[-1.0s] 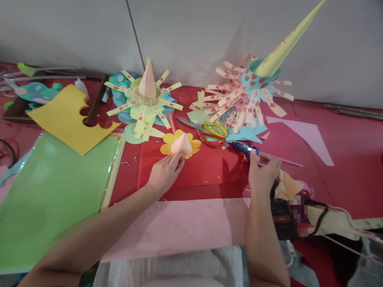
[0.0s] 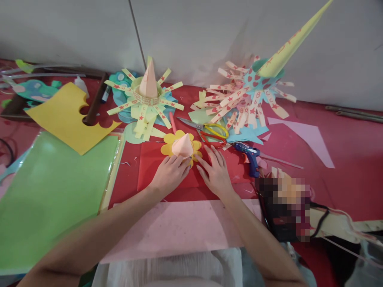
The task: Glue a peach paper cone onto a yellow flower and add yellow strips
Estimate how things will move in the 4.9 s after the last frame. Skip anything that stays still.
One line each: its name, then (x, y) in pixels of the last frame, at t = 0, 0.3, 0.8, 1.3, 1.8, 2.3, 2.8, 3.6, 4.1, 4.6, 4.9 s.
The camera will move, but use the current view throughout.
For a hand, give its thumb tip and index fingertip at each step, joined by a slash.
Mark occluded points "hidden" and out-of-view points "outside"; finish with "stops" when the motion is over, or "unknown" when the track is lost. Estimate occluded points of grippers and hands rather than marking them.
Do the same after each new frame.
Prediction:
peach paper cone on yellow flower: (182, 147) (182, 147) (182, 147) (182, 147) (182, 147) (182, 147) (183, 148) (188, 151) (190, 151) (186, 143) (196, 142)
left hand: (189, 165)/(189, 158) (189, 166)/(190, 159) (189, 166)/(190, 161) (189, 165)/(189, 161) (188, 166)/(189, 161) (189, 167)/(188, 164) (184, 157)/(187, 154) (187, 133)/(189, 134) (183, 131)/(187, 131) (169, 111)/(170, 111) (178, 108)/(179, 107)
right hand: (200, 167)/(196, 155) (199, 167)/(195, 154) (197, 169)/(193, 157) (198, 169)/(194, 156) (198, 168)/(195, 153) (198, 169)/(193, 158) (233, 160)/(227, 152) (250, 156)/(242, 151) (249, 155)/(241, 151) (231, 158)/(228, 147) (184, 180)/(180, 163)

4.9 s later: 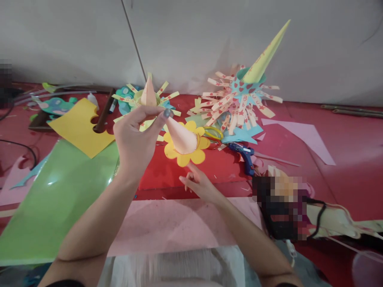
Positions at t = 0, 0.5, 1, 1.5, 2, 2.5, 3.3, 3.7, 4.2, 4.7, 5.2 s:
peach paper cone on yellow flower: (184, 140) (178, 137) (187, 144) (181, 141) (187, 145) (186, 134) (169, 143) (173, 149) (172, 147) (168, 144) (168, 144)
left hand: (167, 112)/(168, 112) (156, 110)/(158, 109) (166, 114)/(167, 115) (161, 113)/(162, 113) (169, 116)/(170, 117) (150, 108)/(151, 108) (159, 118)/(162, 116) (171, 131)/(174, 128) (171, 131)/(175, 128) (198, 151)/(200, 146) (205, 151)/(203, 158)
right hand: (180, 178)/(177, 163) (203, 177)/(194, 178) (196, 168)/(197, 155) (213, 153)/(210, 163) (187, 174)/(193, 177) (213, 154)/(208, 164) (256, 149)/(244, 148) (243, 148)/(236, 146) (234, 150)/(230, 145) (237, 148)/(213, 143) (233, 150)/(208, 147)

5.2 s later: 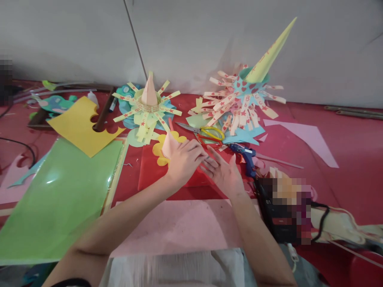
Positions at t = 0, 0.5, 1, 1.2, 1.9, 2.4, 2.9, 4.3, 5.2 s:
peach paper cone on yellow flower: (169, 147) (169, 147) (169, 147) (169, 147) (167, 144) (168, 142) (166, 142) (165, 144) (162, 142)
blue hot glue gun: (247, 155) (247, 155) (247, 155) (247, 155) (240, 151) (249, 148) (221, 146) (246, 151) (249, 152)
left hand: (206, 152)/(203, 158) (205, 154)/(206, 157) (195, 174)/(191, 176) (188, 189)/(192, 187) (180, 162)/(181, 165) (173, 157)/(172, 161) (171, 159)/(171, 161) (177, 157)/(167, 132) (174, 154)/(167, 133)
right hand: (234, 151)/(209, 147) (240, 150)/(212, 145) (249, 149)/(245, 151) (257, 157)/(262, 151) (239, 160)/(249, 158) (248, 158)/(256, 158) (222, 159)/(232, 155) (248, 158)/(255, 156) (260, 155)/(262, 154)

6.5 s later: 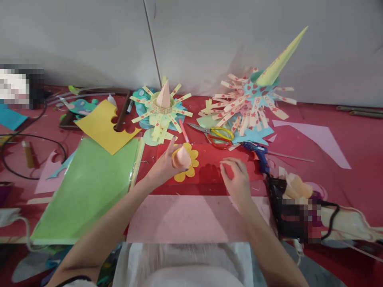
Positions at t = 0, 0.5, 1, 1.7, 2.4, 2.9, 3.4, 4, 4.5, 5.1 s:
left hand: (186, 167)/(180, 140) (185, 170)/(179, 144) (185, 169)/(181, 148) (185, 170)/(182, 148) (185, 170)/(182, 150) (185, 172)/(182, 149) (185, 172)/(179, 146) (182, 167)/(181, 148) (182, 168)/(181, 150) (182, 166)/(177, 148)
right hand: (223, 166)/(220, 163) (203, 164)/(198, 163) (201, 163)/(197, 159) (210, 159)/(202, 156) (209, 160)/(202, 158) (193, 169)/(191, 154) (193, 170)/(191, 154) (197, 167)/(194, 152) (194, 169)/(192, 152) (194, 169)/(193, 153)

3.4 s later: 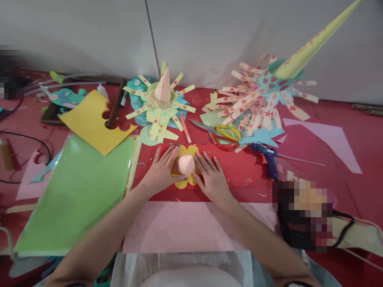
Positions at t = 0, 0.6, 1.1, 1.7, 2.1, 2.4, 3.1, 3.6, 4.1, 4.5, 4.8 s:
pink marker pen: (186, 129) (186, 129) (186, 129) (186, 129) (186, 129) (186, 129) (186, 129) (186, 129) (186, 129) (185, 120) (190, 114)
left hand: (187, 176)/(181, 147) (183, 171)/(183, 150) (183, 171)/(182, 151) (183, 169)/(178, 149) (185, 174)/(178, 155) (185, 174)/(178, 156) (184, 169)/(181, 154) stops
right hand: (196, 174)/(194, 156) (200, 171)/(198, 154) (197, 172)/(195, 155) (197, 172)/(196, 155) (196, 172)/(197, 154) (196, 172)/(196, 155) (195, 172)/(197, 153) (194, 173)/(197, 155) (190, 135)/(194, 139) (191, 131)/(191, 130) (210, 111)/(209, 101)

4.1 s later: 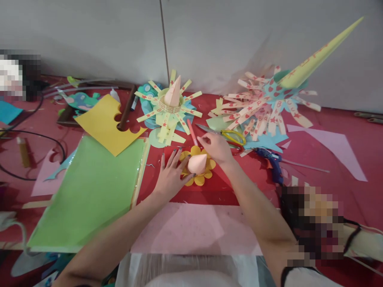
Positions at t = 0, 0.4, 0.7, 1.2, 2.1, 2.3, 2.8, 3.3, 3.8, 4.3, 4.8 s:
pink marker pen: (192, 133) (192, 124) (197, 118) (207, 107) stops
right hand: (198, 138)/(200, 142) (198, 134)/(198, 133) (218, 115)/(217, 106) (206, 173)/(215, 153) (205, 173)/(205, 157) (204, 174)/(204, 158) (207, 171)/(202, 157) (222, 157)/(217, 153) (207, 145)/(207, 148) (215, 143)/(212, 145) (211, 145)/(208, 148)

